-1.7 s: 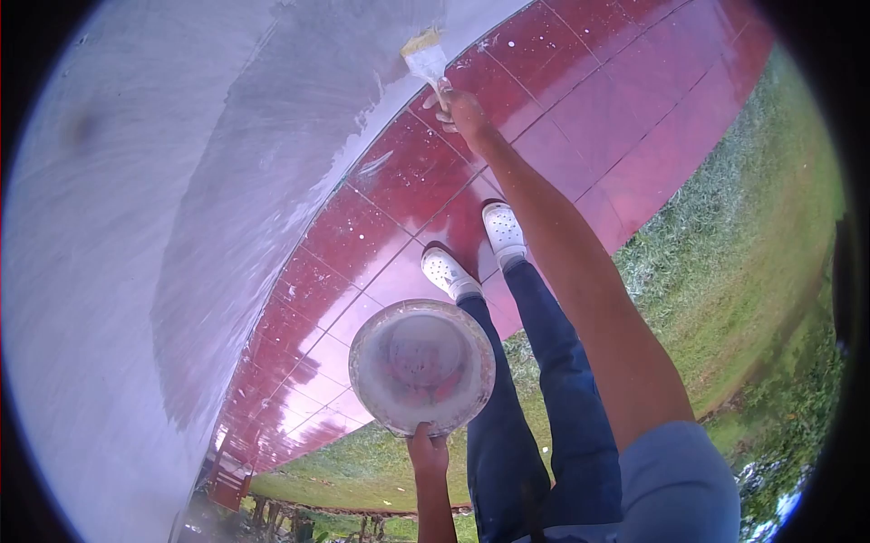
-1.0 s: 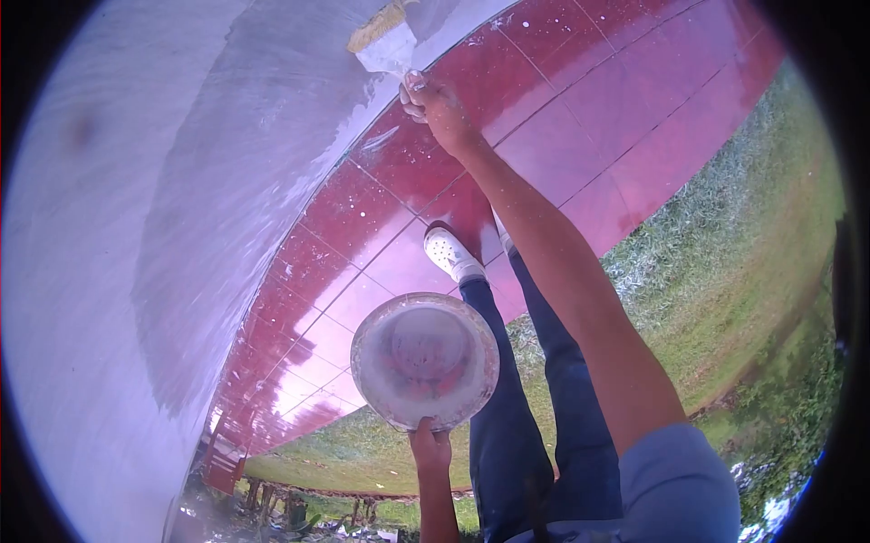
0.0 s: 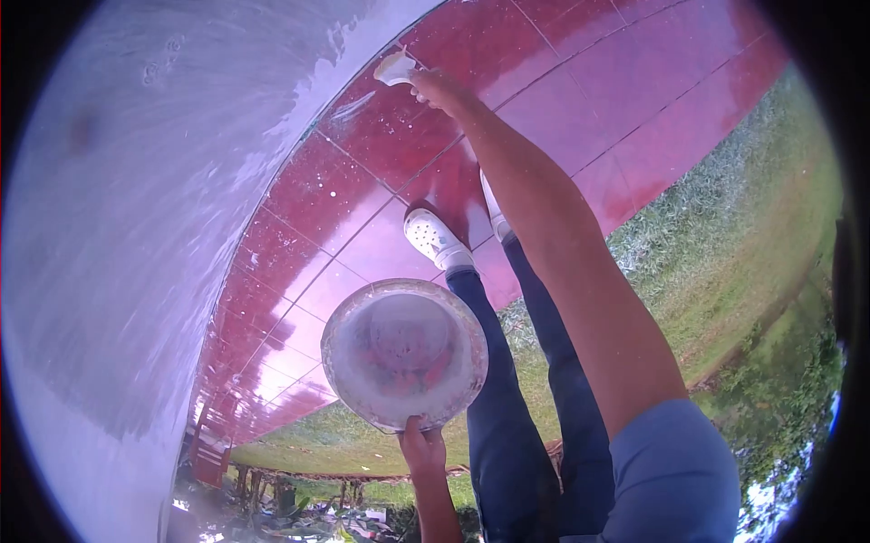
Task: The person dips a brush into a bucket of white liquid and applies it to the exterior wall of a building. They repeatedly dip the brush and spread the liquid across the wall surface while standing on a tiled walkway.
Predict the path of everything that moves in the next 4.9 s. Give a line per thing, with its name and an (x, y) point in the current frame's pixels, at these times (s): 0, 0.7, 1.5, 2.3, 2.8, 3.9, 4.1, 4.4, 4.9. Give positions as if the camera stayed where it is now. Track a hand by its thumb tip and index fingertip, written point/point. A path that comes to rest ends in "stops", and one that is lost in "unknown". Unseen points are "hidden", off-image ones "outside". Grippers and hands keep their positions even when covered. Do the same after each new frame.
wide white paintbrush: (397, 69) (374, 50) (358, 59) (326, 75) (252, 135) hidden hidden hidden hidden
paint-stained plastic bucket: (404, 354) (405, 366) (379, 382) (380, 394) (382, 396) outside outside hidden hidden
left hand: (419, 423)/(404, 405) (425, 429)/(405, 409) (408, 440)/(398, 420) (403, 446)/(402, 440) (428, 463)/(411, 441) outside outside unknown
right hand: (410, 70)/(411, 90) (387, 65)/(389, 71) (369, 86)/(376, 84) (343, 94)/(343, 94) (290, 177)/(300, 191) (755, 532)/(768, 512) unknown

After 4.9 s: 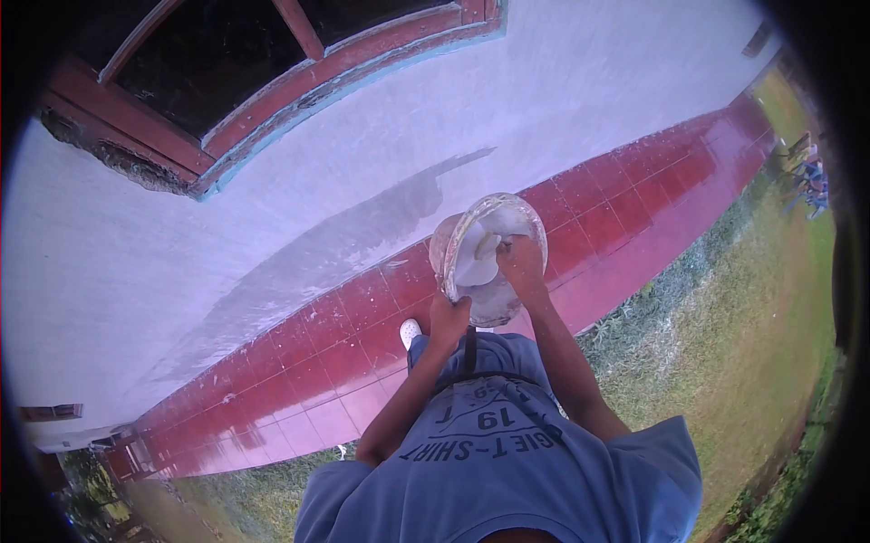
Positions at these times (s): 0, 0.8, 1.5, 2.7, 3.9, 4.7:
wide white paintbrush: (492, 246) (475, 229) (445, 226) (449, 171) (540, 128) (506, 139)
paint-stained plastic bucket: (487, 259) (467, 234) (430, 228) (394, 279) (400, 274) (408, 265)
left hand: (466, 298)/(454, 277) (444, 278)/(437, 256) (409, 265)/(401, 243) (403, 302)/(394, 301) (409, 294)/(400, 295) (419, 286)/(409, 286)
right hand: (502, 245)/(506, 244) (489, 225)/(492, 222) (467, 259)/(461, 251) (457, 184)/(457, 177) (551, 138)/(548, 133) (519, 148)/(513, 144)

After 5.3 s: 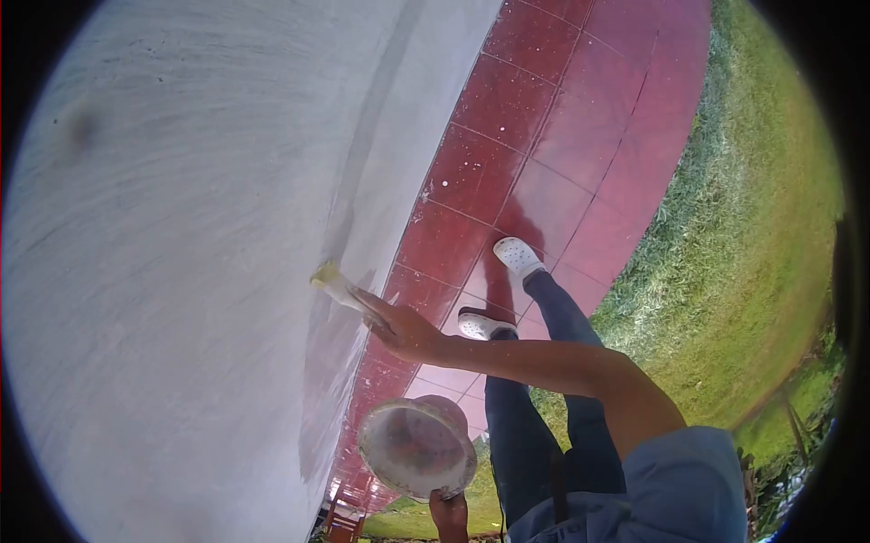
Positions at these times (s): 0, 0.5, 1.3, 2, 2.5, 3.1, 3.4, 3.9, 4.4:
wide white paintbrush: (343, 292) (388, 186) (488, 11) (334, 320) (382, 200) (384, 195) (407, 160) (354, 247) (368, 187)
paint-stained plastic bucket: (417, 447) (421, 444) (425, 442) (437, 460) (436, 460) (434, 459) (432, 455) (425, 451) (425, 447)
left hand: (443, 489)/(436, 470) (447, 487)/(440, 467) (449, 486)/(443, 466) (461, 492)/(456, 478) unknown
right hand: (372, 326)/(357, 289) outside (501, 22)/(489, 7) (354, 325)/(343, 313) (379, 225)/(385, 202) (415, 205)/(406, 187) (397, 176)/(407, 152) (379, 246)/(366, 236) (367, 220)/(381, 190)

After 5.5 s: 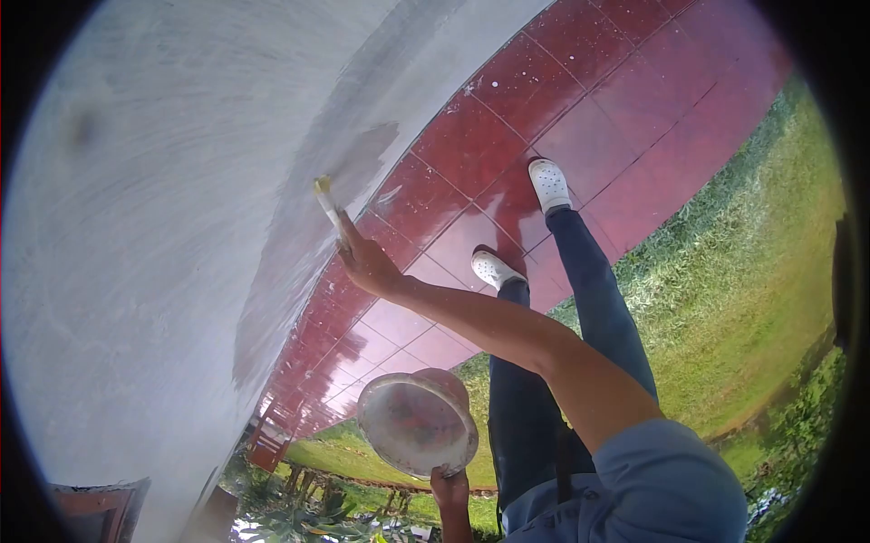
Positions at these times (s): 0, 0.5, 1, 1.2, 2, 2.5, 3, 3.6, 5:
wide white paintbrush: (330, 208) (496, 42) (303, 252) (324, 310) (329, 214) (348, 212) (388, 175) (351, 177) (366, 128)
paint-stained plastic bucket: (417, 422) (424, 424) (421, 422) (426, 425) (423, 424) (421, 423) (424, 413) (426, 409) (435, 403)
right hand: (339, 249)/(345, 212) (506, 76)/(501, 53) (318, 298)/(319, 256) (345, 324)/(340, 318) (347, 231)/(347, 225) (370, 234)/(370, 232) (395, 189)/(402, 188) (365, 188)/(367, 184) (390, 150)/(393, 161)

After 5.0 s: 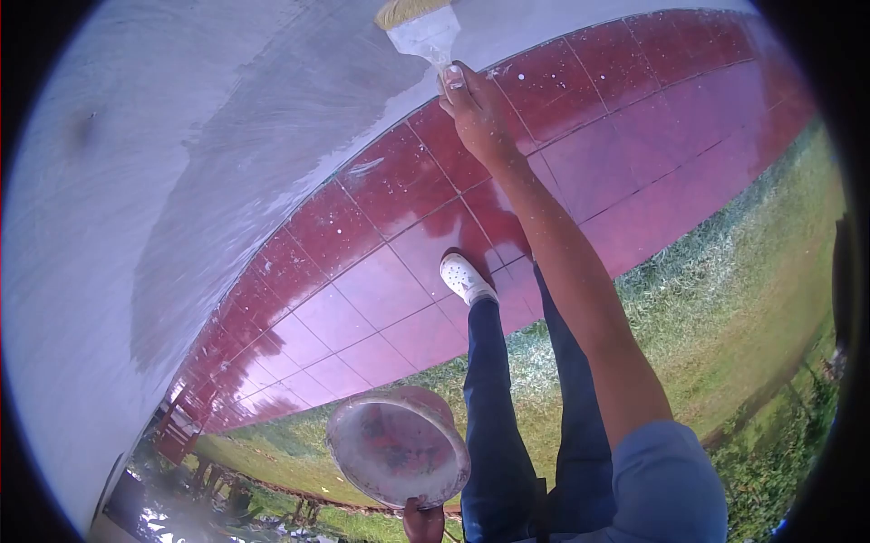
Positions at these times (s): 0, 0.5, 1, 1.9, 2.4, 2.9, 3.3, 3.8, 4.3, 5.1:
wide white paintbrush: (426, 33) (442, 32) (451, 70) (480, 2) (458, 79) outside (430, 14) hidden hidden hidden
paint-stained plastic bucket: (398, 447) (397, 446) (395, 445) (400, 440) (397, 442) (398, 442) (394, 448) (357, 514) hidden hidden
right hand: (449, 74)/(440, 94) (476, 70)/(469, 110) (462, 87)/(461, 110) (509, 33)/(503, 73) (467, 94)/(469, 118) (472, 27)/(463, 56) (463, 43)/(468, 86) unknown

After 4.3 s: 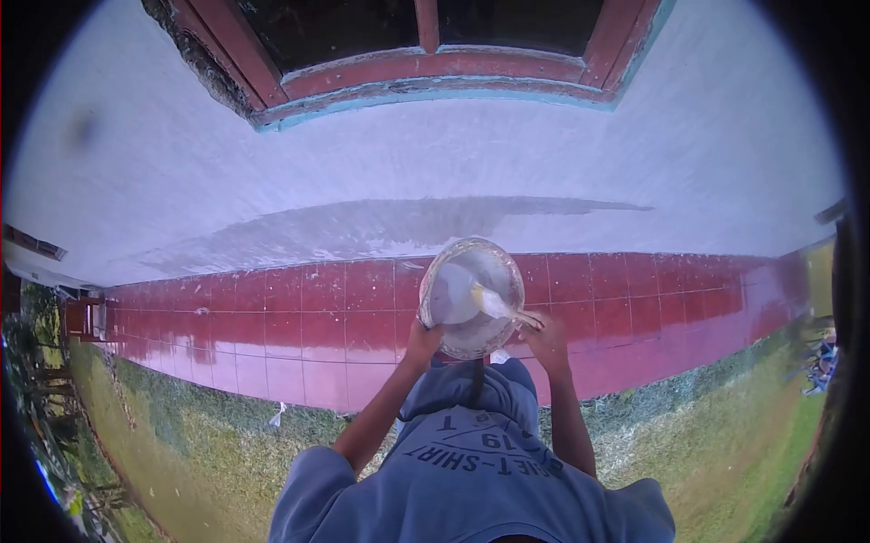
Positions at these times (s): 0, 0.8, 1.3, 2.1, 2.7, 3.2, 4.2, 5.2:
wide white paintbrush: (496, 305) (574, 340) (556, 318) (553, 314) (549, 320) (531, 307) (542, 276) (523, 243)
paint-stained plastic bucket: (470, 297) (547, 322) (542, 330) (553, 322) (549, 321) (544, 318) (463, 300) (409, 293)
left hand: (443, 325)/(444, 306) (531, 361)/(515, 341) (529, 371)/(511, 350) (538, 363)/(520, 338) (535, 357)/(522, 333) (527, 351)/(518, 330) (434, 327)/(439, 315) (404, 303)/(397, 301)
right hand: (517, 327)/(517, 316) (582, 339)/(582, 330) (568, 310)/(561, 307) (568, 308)/(562, 302) (561, 319)/(554, 316) (539, 305)/(535, 302) (557, 289)/(552, 283) (521, 243)/(524, 240)

